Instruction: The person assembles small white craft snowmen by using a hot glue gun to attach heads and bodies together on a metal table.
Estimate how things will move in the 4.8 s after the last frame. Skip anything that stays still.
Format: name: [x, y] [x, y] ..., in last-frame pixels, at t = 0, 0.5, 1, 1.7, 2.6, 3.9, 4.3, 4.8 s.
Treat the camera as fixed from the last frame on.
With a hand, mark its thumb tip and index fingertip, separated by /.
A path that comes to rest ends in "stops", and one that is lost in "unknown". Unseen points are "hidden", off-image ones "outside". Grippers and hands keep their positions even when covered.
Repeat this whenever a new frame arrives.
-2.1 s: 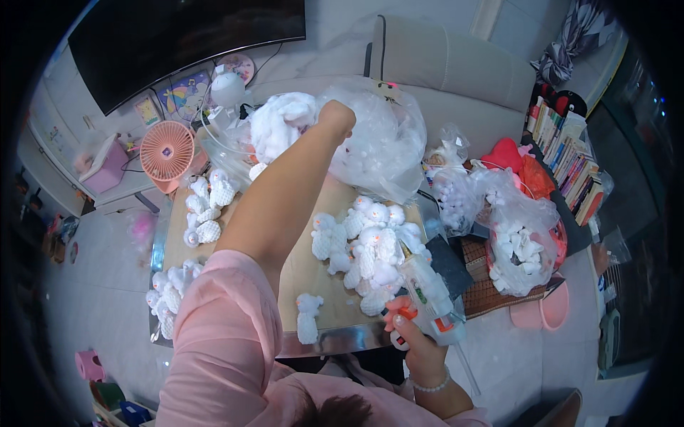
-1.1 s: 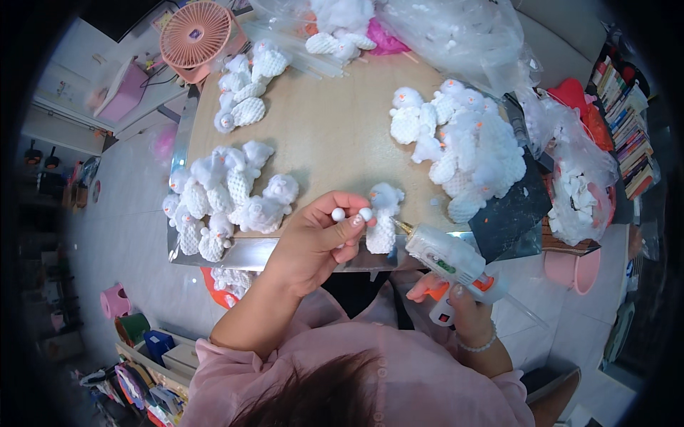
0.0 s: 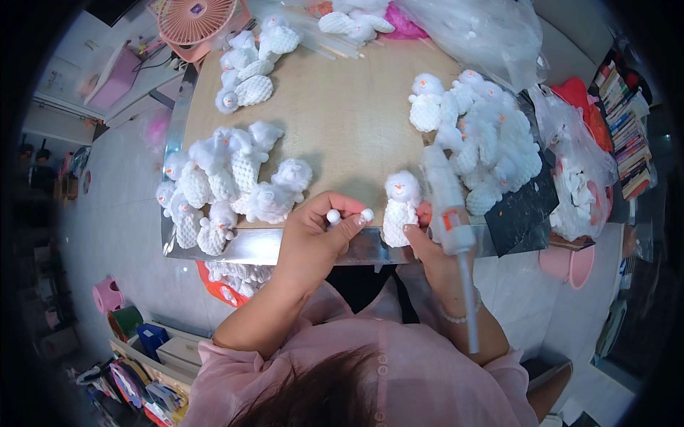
hot glue gun: [447, 203] [461, 195] [458, 203] [449, 209] [461, 254] [452, 190] [452, 192] [422, 187]
white yarn snowman: [401, 208] [405, 209] [400, 208] [386, 201] stops
small white pom-pom: [368, 215] [377, 208] [381, 208] [369, 197] hidden hidden hidden [370, 201]
small white pom-pom: [333, 216] [342, 214] [348, 216] [349, 217] [379, 213] [399, 223] [403, 226] [403, 192]
left hand: [362, 217]/[362, 213] [371, 215]/[370, 205] [377, 217]/[374, 207] [372, 205]/[365, 196] [371, 214]/[378, 203] [385, 225]/[386, 212] [387, 231]/[383, 221] [388, 241]/[385, 205]
right hand: [405, 229]/[418, 213] [412, 236]/[413, 215] [405, 237]/[422, 219] [398, 238]/[414, 217] [445, 287]/[428, 261] [413, 229]/[411, 211] [410, 229]/[412, 214] [406, 209]/[422, 189]

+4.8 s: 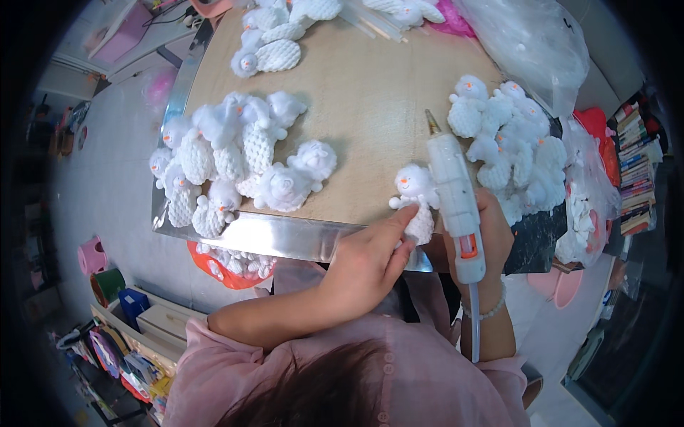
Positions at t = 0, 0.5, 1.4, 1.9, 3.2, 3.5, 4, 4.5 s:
hot glue gun: [455, 197] [451, 190] [452, 196] [484, 196] [493, 206] [514, 222] [506, 222] [514, 232]
white yarn snowman: [417, 201] [406, 202] [401, 201] [400, 198] [246, 135] stops
white yarn snowman: hidden hidden hidden hidden hidden hidden [339, 109] [390, 130]
white yarn snowman: [267, 58] [267, 58] [267, 58] [267, 58] [267, 58] [283, 69] [409, 96] [439, 98]
bunch of white yarn snowmen: [284, 15] [284, 15] [284, 15] [284, 15] [280, 13] [328, 27] [421, 55] [434, 61]
small white pom-pom: [395, 202] [390, 212] [384, 213] [384, 211] hidden hidden hidden hidden
small white pom-pom: [434, 200] [426, 199] [413, 197] [414, 192] hidden hidden hidden hidden
left hand: [407, 247]/[410, 209] [409, 248]/[415, 216] [407, 248]/[410, 207] [405, 261]/[421, 220] [214, 21]/outside [267, 44]/[305, 17] [346, 52]/[373, 39] [450, 47]/[439, 52]
right hand: [434, 217]/[454, 200] [429, 209]/[442, 195] [429, 218]/[444, 201] [453, 218]/[464, 186] [461, 228]/[466, 203] [485, 239]/[492, 218] [475, 239]/[483, 218] [484, 248]/[491, 230]

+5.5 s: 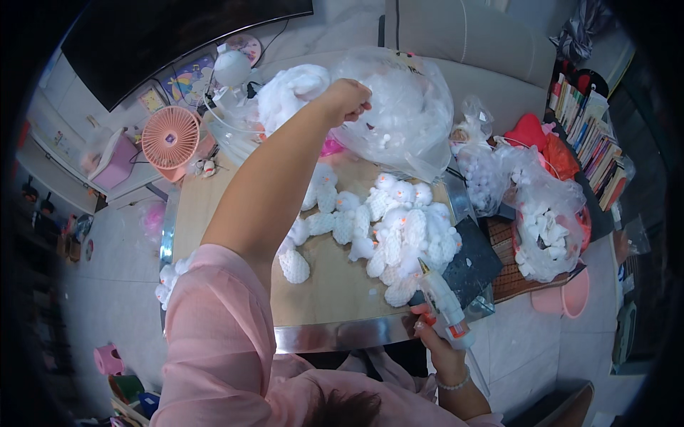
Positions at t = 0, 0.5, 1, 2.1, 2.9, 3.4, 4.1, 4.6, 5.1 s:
hot glue gun: [444, 304] [452, 308] [315, 264] [359, 342] [348, 296] [344, 308] [373, 323] [362, 348] [366, 347]
white yarn snowman: [292, 260] [292, 260] [292, 260] [292, 260] [292, 260] [305, 293] [298, 295] stops
small white pom-pom: hidden hidden hidden [281, 322] [291, 289] [299, 287] [287, 290] stops
handful of white pom-poms: [363, 105] [361, 166] [286, 343] [267, 327] [283, 294] [287, 293] [282, 341] [279, 330] [278, 327]
left hand: [371, 96]/[370, 97] [372, 149]/[378, 147] [291, 336]/[301, 328] [279, 322]/[285, 315] [291, 289]/[287, 286] [298, 288]/[296, 284] [286, 327]/[303, 313] [288, 322]/[297, 316] [290, 322]/[295, 316]
right hand: [417, 327]/[423, 310] [419, 333]/[418, 312] [307, 293]/[311, 273] [355, 368]/[344, 339] [337, 319]/[334, 289] [330, 330]/[326, 308] [362, 349]/[352, 322] [357, 374]/[344, 357] [361, 371]/[351, 356]

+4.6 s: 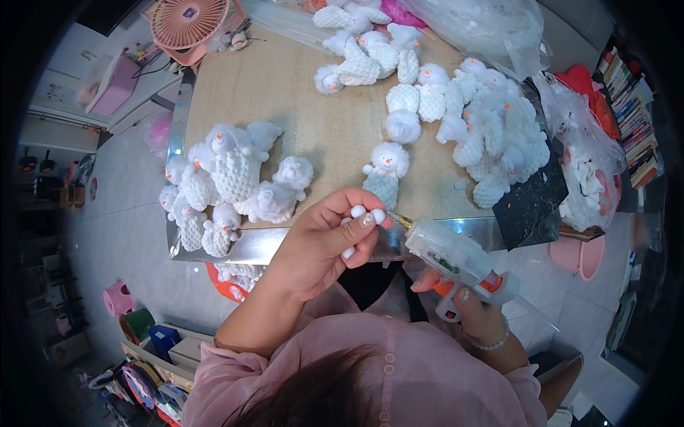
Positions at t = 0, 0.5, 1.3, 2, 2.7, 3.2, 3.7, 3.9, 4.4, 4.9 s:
hot glue gun: [454, 256] [457, 255] [464, 199] [419, 168] [493, 171] [499, 191] [451, 145] [401, 118] [414, 127] [466, 140]
white yarn snowman: [384, 176] [384, 176] [384, 176] [383, 177] [383, 179] [383, 189] [375, 176] [365, 163] [358, 150] [366, 147]
white yarn snowman: [403, 112] [403, 112] [403, 112] [403, 112] [403, 112] [403, 112] [403, 112] [405, 119] [409, 137] [430, 206]
small white pom-pom: [368, 169] [368, 169] [368, 169] [364, 165] [358, 161] [363, 167] [368, 173] [359, 150] hidden hidden
small white pom-pom: [377, 216] [383, 214] [411, 239] [405, 209] [399, 179] [399, 179] [394, 182] [384, 169] hidden hidden
handful of white pom-poms: [352, 227] [351, 224] [374, 238] [371, 214] [346, 207] hidden hidden hidden hidden hidden
left hand: [367, 215]/[380, 207] [369, 216]/[377, 206] [397, 239]/[387, 232] [382, 210]/[383, 186] [369, 199]/[367, 181] [398, 131]/[382, 127] [387, 226]/[388, 210] [380, 221]/[378, 197] [356, 183]/[349, 164] [352, 163]/[340, 138]
right hand: [449, 291]/[427, 268] [451, 287]/[435, 268] [419, 241]/[425, 230] [416, 193]/[426, 177] [459, 190]/[470, 167] [470, 214]/[480, 188] [444, 175]/[451, 140] [412, 139]/[417, 115] [415, 154]/[420, 133] [441, 189]/[448, 173]

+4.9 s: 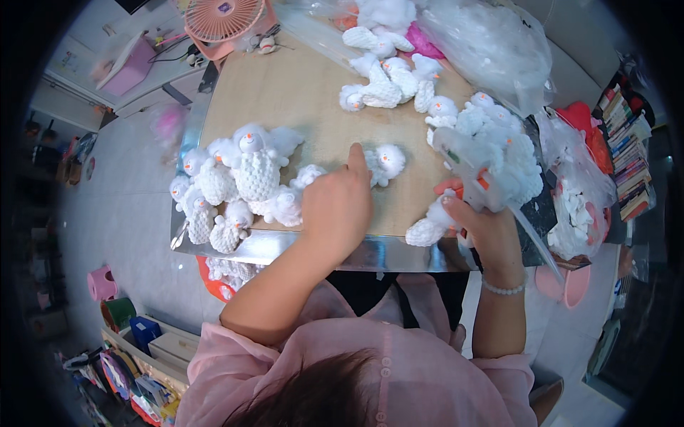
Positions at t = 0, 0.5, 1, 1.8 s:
hot glue gun: [470, 169] [492, 195] [487, 183] [395, 118]
left hand: [365, 179]/[355, 154] [365, 174]/[358, 160] [362, 177]/[357, 156] [365, 195]/[371, 168]
right hand: [444, 210]/[451, 197] [455, 215]/[466, 199] [451, 204]/[466, 184] [387, 153]/[390, 139]

